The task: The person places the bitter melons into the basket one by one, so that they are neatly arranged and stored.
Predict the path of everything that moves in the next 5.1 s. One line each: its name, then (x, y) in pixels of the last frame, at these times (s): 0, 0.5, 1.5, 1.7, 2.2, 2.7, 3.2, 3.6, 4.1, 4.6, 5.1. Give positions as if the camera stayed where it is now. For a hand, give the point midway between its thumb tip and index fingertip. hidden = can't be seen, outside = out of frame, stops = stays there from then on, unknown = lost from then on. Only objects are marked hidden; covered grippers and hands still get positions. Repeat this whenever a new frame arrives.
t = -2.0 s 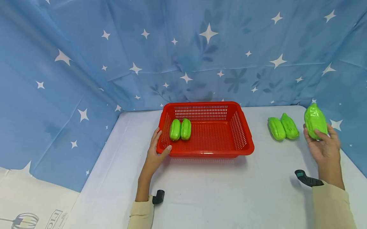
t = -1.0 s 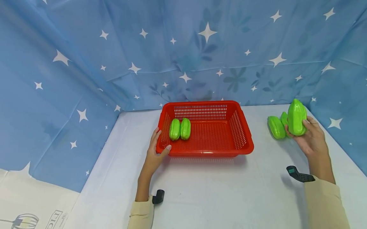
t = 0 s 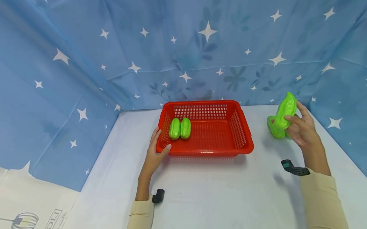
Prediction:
green bitter melon: (286, 111) (269, 103) (215, 113) (212, 116) (203, 120) (198, 125) (196, 128) stops
right hand: (292, 107) (276, 101) (217, 106) (213, 109) (203, 114) (198, 120) (197, 124) stops

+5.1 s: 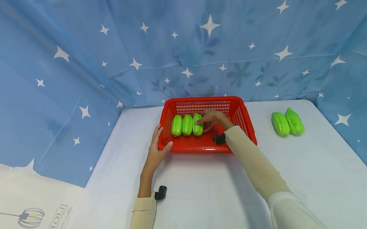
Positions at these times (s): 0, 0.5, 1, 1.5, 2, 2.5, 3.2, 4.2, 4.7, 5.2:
green bitter melon: (295, 122) (295, 122) (295, 122) (295, 122) (295, 122) (295, 122) (295, 122) (296, 122) (304, 114) (303, 113)
right hand: (199, 123) (202, 120) (206, 117) (219, 107) (264, 97) unknown

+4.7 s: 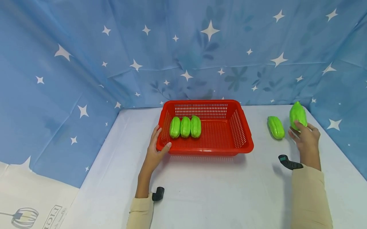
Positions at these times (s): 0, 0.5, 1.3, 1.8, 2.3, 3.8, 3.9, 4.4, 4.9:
green bitter melon: (298, 117) (298, 116) (297, 114) (293, 116) hidden (226, 104) (223, 106) (215, 116) (209, 121)

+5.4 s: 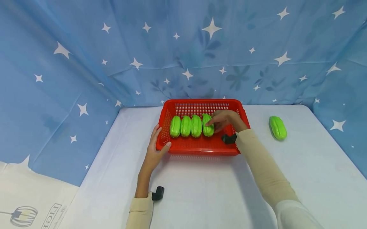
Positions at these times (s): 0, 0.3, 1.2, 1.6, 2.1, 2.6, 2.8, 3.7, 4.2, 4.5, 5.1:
right hand: (210, 125) (211, 126) (210, 126) (211, 125) (210, 125) (211, 125) (211, 125) (211, 124) (211, 125) (211, 125) (217, 118)

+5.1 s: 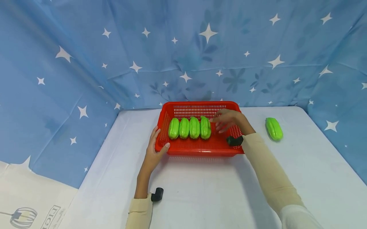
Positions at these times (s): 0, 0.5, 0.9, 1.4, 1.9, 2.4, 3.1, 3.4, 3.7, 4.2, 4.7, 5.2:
green bitter melon: (274, 129) (274, 129) (274, 129) (274, 129) (274, 129) (273, 129) (274, 127) (275, 126) (274, 125) (275, 123) (270, 121) (268, 120)
right hand: (215, 120) (232, 106) (259, 104) (275, 116) (286, 125) (284, 129) (283, 129) (284, 129) (282, 128) (282, 124) (276, 120) (273, 116)

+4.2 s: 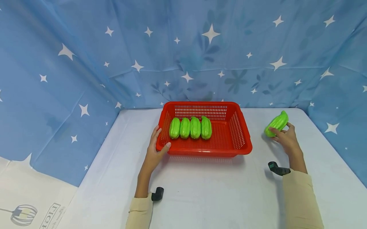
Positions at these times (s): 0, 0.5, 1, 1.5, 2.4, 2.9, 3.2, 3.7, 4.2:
green bitter melon: (276, 124) (272, 122) (270, 121) (267, 116) (238, 109) (228, 112) (224, 117) (221, 122) (219, 126)
right hand: (283, 125) (277, 122) (275, 118) (273, 112) (243, 106) (232, 109) (226, 114) (222, 120) (220, 124)

